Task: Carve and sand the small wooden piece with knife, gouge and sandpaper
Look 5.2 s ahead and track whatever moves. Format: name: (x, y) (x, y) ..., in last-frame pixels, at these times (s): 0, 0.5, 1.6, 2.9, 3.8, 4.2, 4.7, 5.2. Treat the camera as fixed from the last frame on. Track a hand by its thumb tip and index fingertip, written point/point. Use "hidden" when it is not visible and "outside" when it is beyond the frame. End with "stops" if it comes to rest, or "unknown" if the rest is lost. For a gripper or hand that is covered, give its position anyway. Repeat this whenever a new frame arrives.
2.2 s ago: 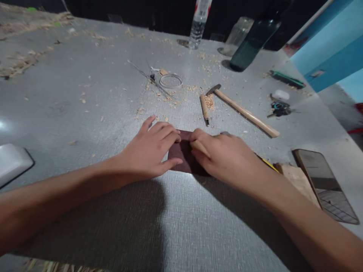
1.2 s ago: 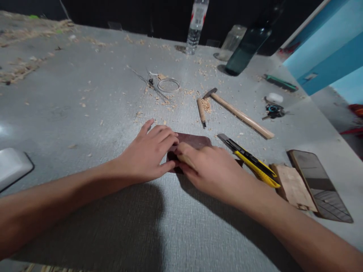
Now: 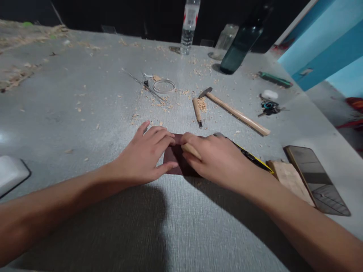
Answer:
small carved wooden piece: (192, 151) (197, 144) (208, 154) (190, 164) (232, 161) (194, 159) (205, 160) (203, 160)
left hand: (176, 163)/(176, 145) (177, 162)/(176, 145) (178, 161)/(172, 143) (178, 166)/(181, 149) stops
right hand: (189, 150)/(184, 145) (193, 145)/(187, 138) (205, 154)/(201, 150) (191, 166)/(186, 159) (227, 159)/(222, 152) (190, 158)/(185, 149) (198, 160)/(198, 151) (198, 163)/(197, 147)

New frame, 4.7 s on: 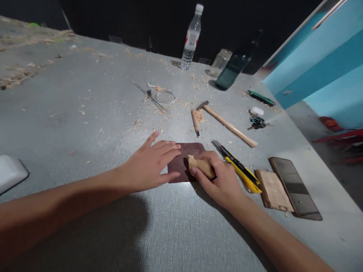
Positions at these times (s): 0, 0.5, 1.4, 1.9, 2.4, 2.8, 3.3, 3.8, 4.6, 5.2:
small carved wooden piece: (201, 167) (200, 167) (203, 160) (197, 171) (205, 162) (202, 164) (198, 167) (196, 173) (203, 161) (203, 161)
right hand: (195, 167)/(196, 159) (195, 170)/(195, 155) (201, 165)/(201, 150) (195, 172)/(191, 163) (198, 165)/(197, 164) (196, 168)/(194, 164) (194, 169)/(192, 164) (192, 172)/(190, 167) (195, 166)/(194, 161) (195, 166)/(196, 161)

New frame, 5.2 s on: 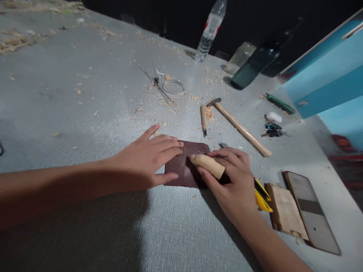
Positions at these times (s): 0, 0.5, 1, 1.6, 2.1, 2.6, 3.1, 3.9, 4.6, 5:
small carved wooden piece: (208, 165) (196, 181) (204, 169) (201, 171) (209, 164) (201, 171) (194, 181) (206, 169) (204, 166) (195, 175)
right hand: (197, 169)/(199, 163) (194, 175)/(195, 170) (195, 171)/(197, 168) (194, 172)/(196, 169) (196, 169)/(198, 164) (194, 173)/(195, 168) (192, 175)/(193, 170) (200, 168)/(201, 165) (202, 171)/(203, 166) (199, 174)/(198, 169)

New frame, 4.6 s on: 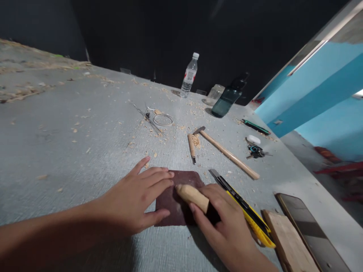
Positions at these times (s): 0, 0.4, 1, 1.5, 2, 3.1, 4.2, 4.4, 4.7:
small carved wooden piece: (193, 197) (186, 208) (185, 208) (196, 191) (185, 205) (193, 192) (188, 201) (194, 193) (192, 194)

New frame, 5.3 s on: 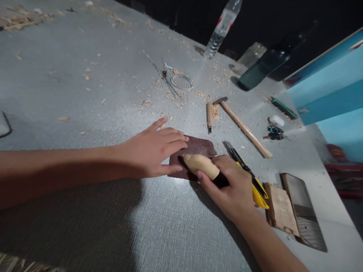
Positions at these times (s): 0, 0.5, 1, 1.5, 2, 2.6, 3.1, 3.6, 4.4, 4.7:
small carved wooden piece: (202, 165) (205, 161) (207, 159) (199, 168) (209, 158) (209, 158) (206, 161) (198, 169) (198, 169) (203, 165)
right hand: (200, 168)/(207, 169) (201, 166)/(208, 170) (202, 165)/(210, 172) (199, 168)/(207, 173) (202, 165)/(213, 177) (202, 165)/(211, 175) (202, 165)/(213, 177) (199, 170)/(208, 178) (199, 169)/(210, 179) (201, 168)/(211, 180)

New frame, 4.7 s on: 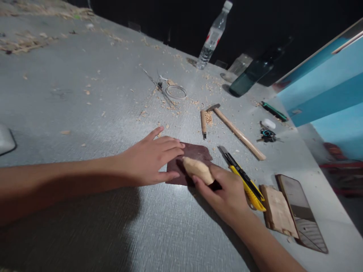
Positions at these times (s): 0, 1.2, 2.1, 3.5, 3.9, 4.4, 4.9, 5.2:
small carved wooden piece: (199, 170) (198, 169) (193, 174) (200, 171) (195, 175) (205, 164) (202, 171) (219, 164)
right hand: (197, 173)/(207, 184) (195, 173)/(203, 182) (194, 177)/(205, 186) (198, 175)/(206, 186) (198, 176)/(206, 185) (200, 172)/(207, 180) (201, 175)/(210, 185) (216, 167)/(223, 180)

